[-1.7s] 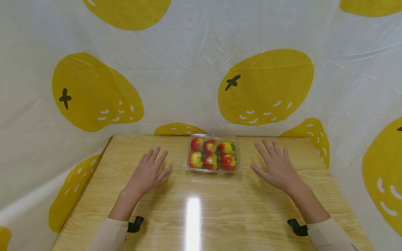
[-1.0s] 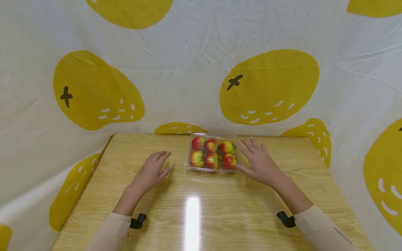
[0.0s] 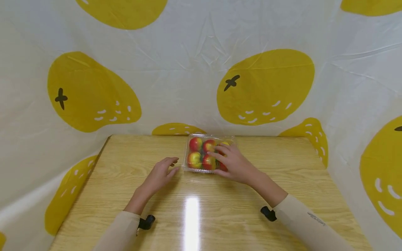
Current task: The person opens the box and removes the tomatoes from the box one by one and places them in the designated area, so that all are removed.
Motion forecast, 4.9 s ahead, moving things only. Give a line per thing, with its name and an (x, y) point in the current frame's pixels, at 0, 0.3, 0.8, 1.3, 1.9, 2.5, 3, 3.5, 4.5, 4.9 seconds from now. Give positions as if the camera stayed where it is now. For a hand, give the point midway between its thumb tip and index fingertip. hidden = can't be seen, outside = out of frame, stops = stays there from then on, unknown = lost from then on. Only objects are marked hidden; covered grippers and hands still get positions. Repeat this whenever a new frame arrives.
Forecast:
right hand: (215, 163) (209, 166) (201, 168) (192, 170) (191, 170) stops

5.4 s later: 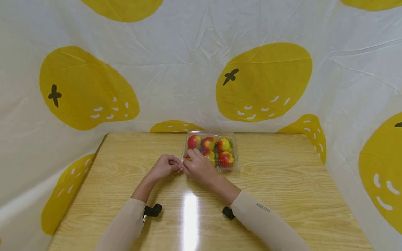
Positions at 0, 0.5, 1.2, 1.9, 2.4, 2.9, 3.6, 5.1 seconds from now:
left hand: (185, 167) (184, 166) (183, 164) (177, 157) (179, 153) (190, 154) (216, 161) (240, 165)
right hand: (187, 165) (187, 164) (191, 168) (212, 165) (231, 163) (244, 162) (249, 164) (243, 168)

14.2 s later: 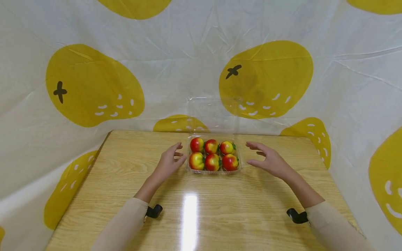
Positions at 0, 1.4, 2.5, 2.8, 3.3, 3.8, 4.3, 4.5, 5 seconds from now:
left hand: (188, 150) (193, 164) (191, 168) stops
right hand: (251, 152) (234, 161) (229, 167) stops

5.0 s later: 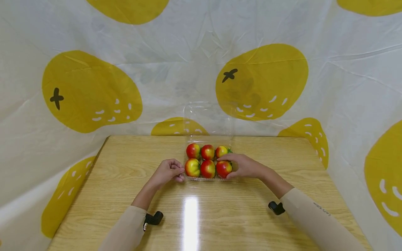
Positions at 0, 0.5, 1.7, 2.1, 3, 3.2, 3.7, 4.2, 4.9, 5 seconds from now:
red and yellow tomato: (224, 169) (225, 167) (246, 153) (253, 150) (256, 141) (256, 139) (255, 140) (253, 142) stops
right hand: (226, 170) (226, 169) (247, 153) (254, 149) (258, 141) stops

